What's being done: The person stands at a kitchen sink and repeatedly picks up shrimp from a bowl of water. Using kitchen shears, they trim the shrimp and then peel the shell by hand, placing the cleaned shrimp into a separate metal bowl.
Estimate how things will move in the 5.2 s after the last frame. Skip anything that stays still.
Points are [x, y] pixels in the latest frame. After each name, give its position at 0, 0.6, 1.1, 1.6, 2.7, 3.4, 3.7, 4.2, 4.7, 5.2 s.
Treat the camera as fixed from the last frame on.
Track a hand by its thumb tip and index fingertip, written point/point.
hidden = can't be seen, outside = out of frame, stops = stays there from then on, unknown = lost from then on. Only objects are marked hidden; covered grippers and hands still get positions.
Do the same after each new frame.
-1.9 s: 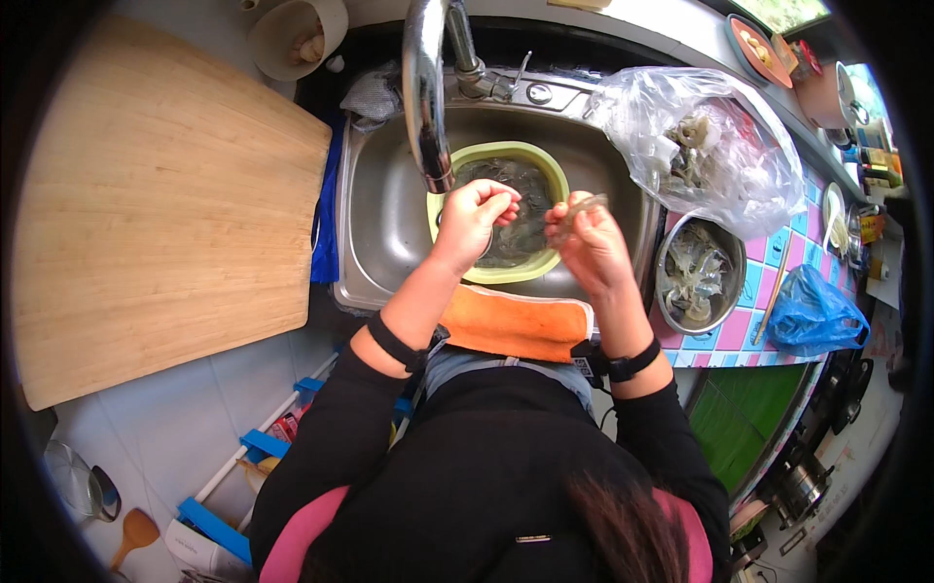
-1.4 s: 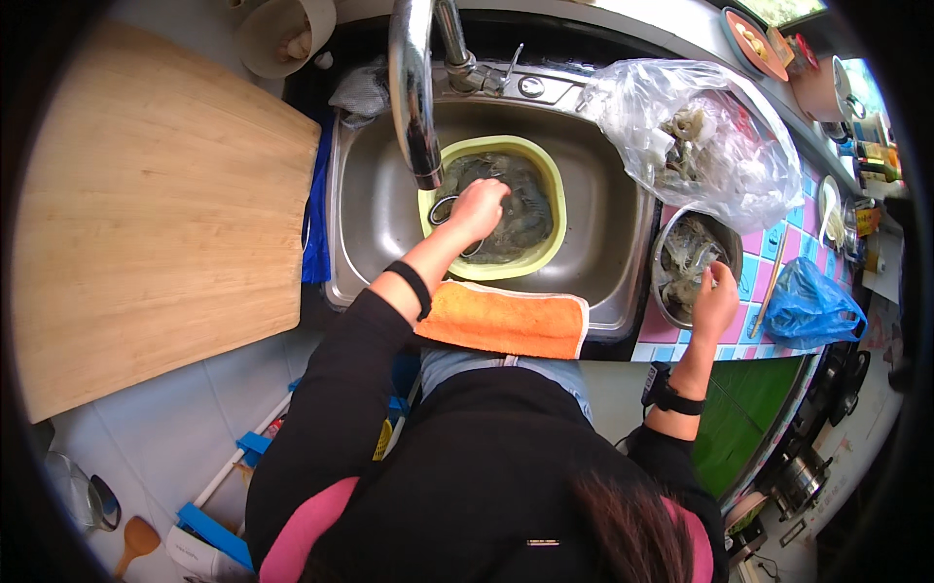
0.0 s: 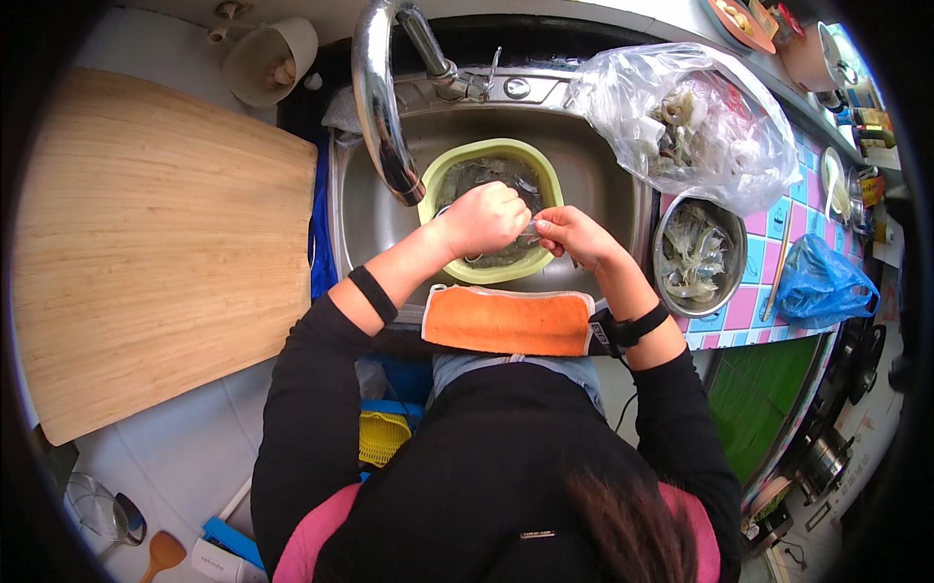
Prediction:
grey raw shrimp: [533, 224] [528, 225] [536, 224] [532, 229] [541, 223] [549, 213] [553, 210] [546, 217] [570, 209] [579, 209]
black and white kitchen shears: [466, 235] [466, 235] [466, 235] [466, 235] [466, 235] [466, 235] [466, 235] [466, 235] [483, 221] [485, 214]
left hand: [515, 224]/[511, 221] [500, 204]/[499, 201] [518, 228]/[515, 223] [518, 231]/[525, 224] [525, 209]/[527, 210] [534, 195]/[531, 187] [551, 225]/[549, 204] [544, 227]/[541, 208] [480, 201]/[485, 194] [478, 233]/[457, 208]
right hand: [532, 223]/[535, 239] [530, 236]/[535, 229] [537, 229]/[542, 224] [535, 235]/[537, 230] [553, 232]/[555, 222] [562, 219]/[562, 213] [565, 216]/[563, 212] [555, 227]/[555, 212] [576, 210]/[567, 220] [584, 212]/[573, 214]

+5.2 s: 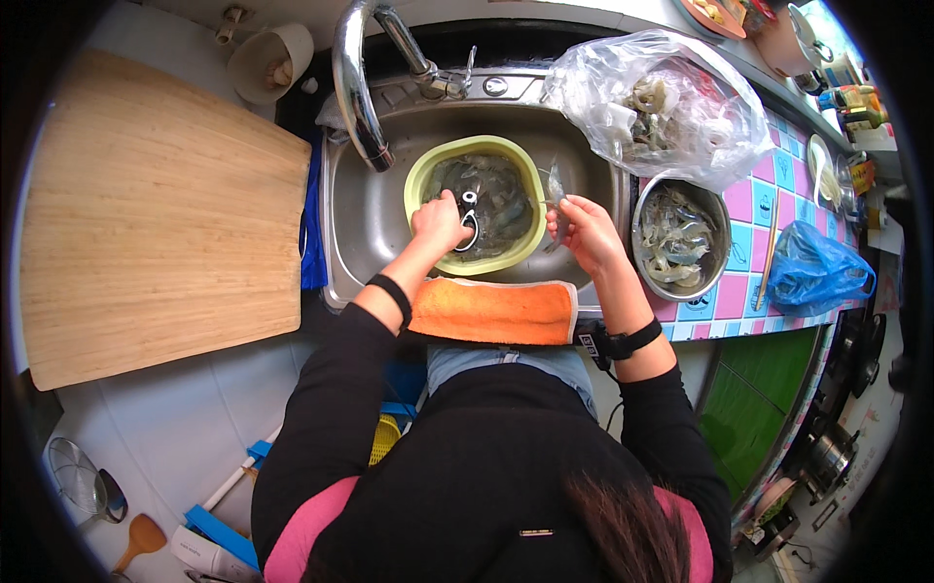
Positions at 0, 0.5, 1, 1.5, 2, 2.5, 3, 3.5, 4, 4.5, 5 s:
grey raw shrimp: [558, 198] [564, 183] [627, 143] [651, 126] [639, 137] [578, 152] [521, 169] [627, 138] [642, 139] [650, 140] [647, 152]
black and white kitchen shears: [468, 208] [461, 220] [572, 151] [601, 127] [566, 143] [449, 200] [437, 203] stops
left hand: [464, 229]/[443, 205] [437, 259]/[456, 224] [528, 185]/[560, 146] [559, 151]/[588, 135] [530, 180]/[547, 143] [423, 230]/[426, 206] [506, 194]/[502, 177] [633, 142]/[626, 140] [645, 126]/[647, 131] [651, 119]/[654, 125] [629, 107]/[650, 87]
right hand: [562, 201]/[552, 204] [571, 188]/[567, 188] [634, 146]/[627, 152] [651, 126]/[647, 134] [641, 145]/[637, 132] [508, 207]/[507, 207] [532, 169]/[527, 164] [627, 148]/[624, 141] [645, 143]/[641, 137] [654, 148]/[650, 141] [651, 157]/[649, 154]

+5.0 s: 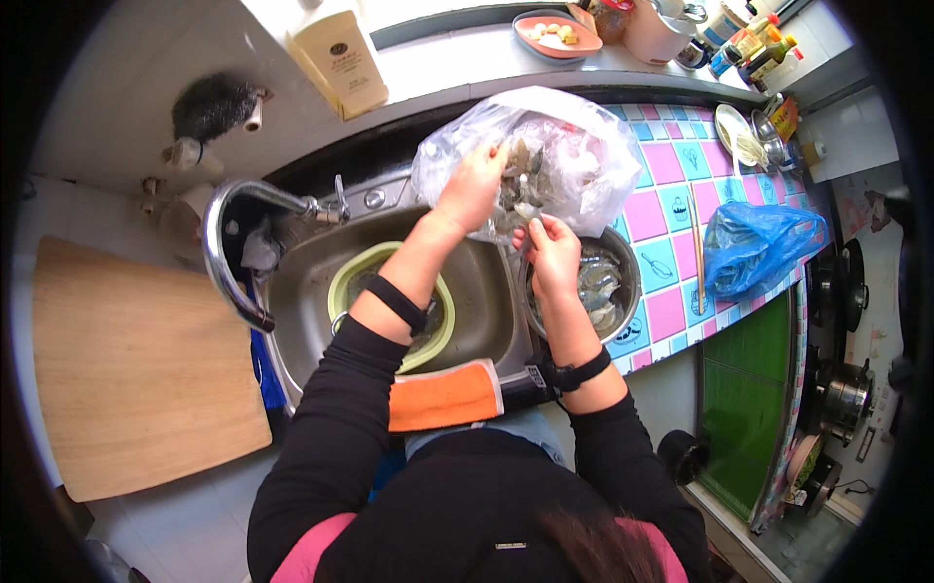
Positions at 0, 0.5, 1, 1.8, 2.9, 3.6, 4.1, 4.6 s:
grey raw shrimp: [527, 214] [471, 261] [429, 296] [429, 286] [423, 274] [431, 269] stops
black and white kitchen shears: [347, 321] [347, 321] [370, 316] [357, 357] [357, 353] [364, 356] stops
left hand: [496, 177]/[512, 148] [400, 319]/[395, 277] [378, 325]/[372, 318] [373, 395]/[377, 365] [372, 391]/[378, 369] [373, 397]/[383, 370] [382, 396]/[391, 373] [378, 395]/[391, 374]
right hand: [531, 218]/[530, 215] [429, 293]/[433, 293] [427, 299]/[426, 292] [439, 277]/[430, 273] [434, 278]/[428, 274] [426, 268]/[418, 274] [424, 274]/[415, 279] [420, 287]/[417, 292]

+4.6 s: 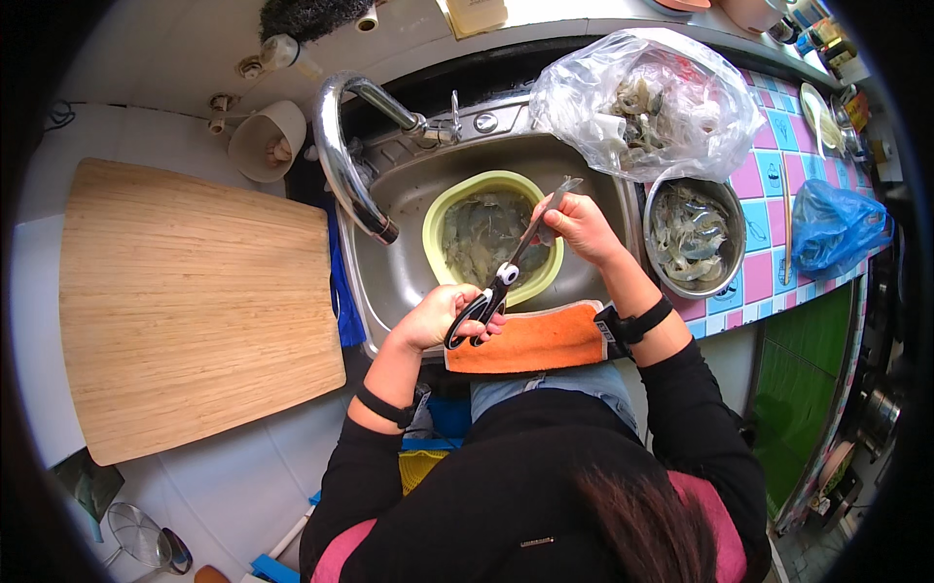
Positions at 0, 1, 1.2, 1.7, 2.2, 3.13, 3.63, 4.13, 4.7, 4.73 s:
grey raw shrimp: [555, 200] [534, 250] [535, 220] [516, 229] [504, 249] [502, 249] [503, 255] [518, 245] [555, 219] [557, 218]
black and white kitchen shears: [504, 278] [503, 263] [487, 246] [476, 246] hidden hidden hidden [482, 247] [481, 255] [481, 257]
left hand: [487, 329]/[498, 308] [486, 316]/[498, 300] [479, 293]/[478, 284] [476, 258]/[471, 249] [495, 251]/[500, 246] [493, 249]/[497, 240] [495, 254]/[500, 247] [473, 240]/[474, 234] [470, 293]/[463, 286] [471, 299]/[467, 290]
right hand: [542, 214]/[534, 220] [522, 253]/[528, 262] [528, 237]/[522, 245] [513, 239]/[506, 250] [505, 245]/[506, 271] [513, 265]/[513, 257] [513, 269]/[512, 273] [521, 242]/[512, 250] [561, 211]/[553, 209] [563, 210]/[554, 208]

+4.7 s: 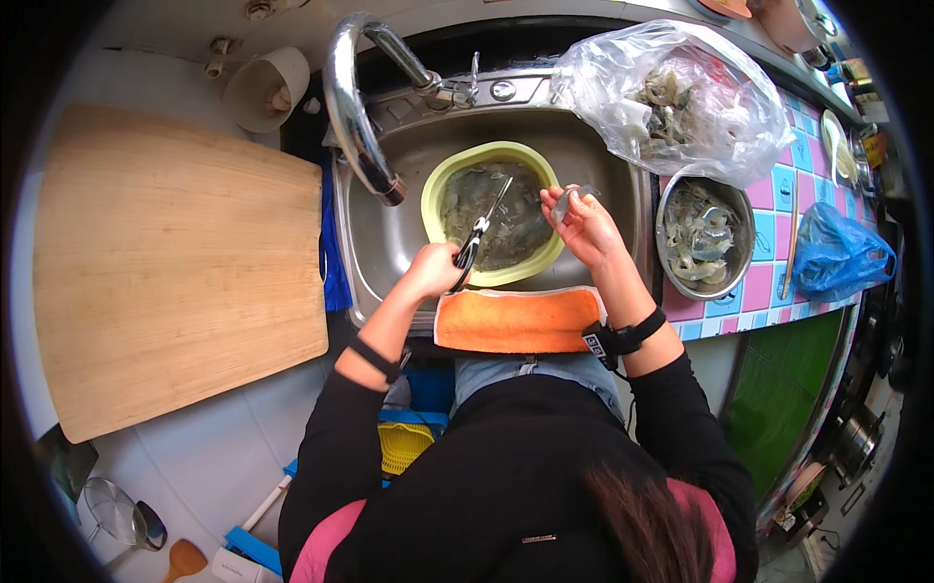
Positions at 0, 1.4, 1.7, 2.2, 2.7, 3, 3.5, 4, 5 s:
grey raw shrimp: [566, 198] [565, 183] stops
black and white kitchen shears: [480, 229] [511, 259] [510, 258] [507, 255] [505, 255] [504, 257] [514, 253] stops
left hand: [466, 272]/[461, 262] [491, 320]/[500, 299] [491, 319]/[500, 297] [486, 317]/[499, 294] [480, 315]/[496, 291] [480, 316]/[495, 294] [491, 315]/[504, 295] [492, 313]/[510, 291] [485, 321]/[504, 298]
right hand: [573, 190]/[564, 187] [580, 174]/[565, 171] [579, 174]/[564, 171] [572, 180]/[553, 181] [568, 181]/[549, 188] [567, 179]/[548, 187] [566, 176]/[545, 183] [560, 186]/[547, 190] [565, 182]/[548, 191]

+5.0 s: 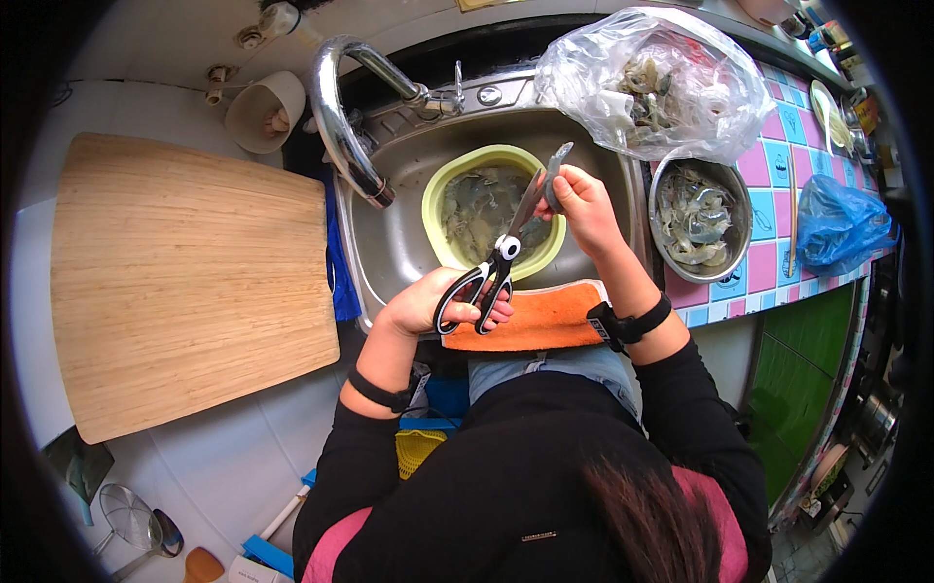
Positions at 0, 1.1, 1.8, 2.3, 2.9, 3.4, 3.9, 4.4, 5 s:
grey raw shrimp: [553, 173] [540, 198] [493, 211] [516, 208] [523, 207] [522, 207] [523, 203] [518, 203] [526, 209]
black and white kitchen shears: [505, 252] [475, 229] hidden hidden hidden [451, 239] stops
left hand: [483, 316]/[502, 295] [461, 270]/[450, 257] [489, 222]/[492, 222] [512, 218]/[517, 220] [517, 212]/[521, 213] [515, 212]/[521, 213] [516, 209]/[520, 211] [515, 212]/[517, 216] [521, 221]/[516, 220]
right hand: [552, 177]/[538, 187] [537, 217]/[539, 214] [509, 218]/[500, 212] [523, 236]/[514, 201] [529, 221]/[515, 207] [528, 227]/[520, 214] [534, 213]/[535, 201] [529, 216]/[528, 207] [528, 215]/[536, 229]

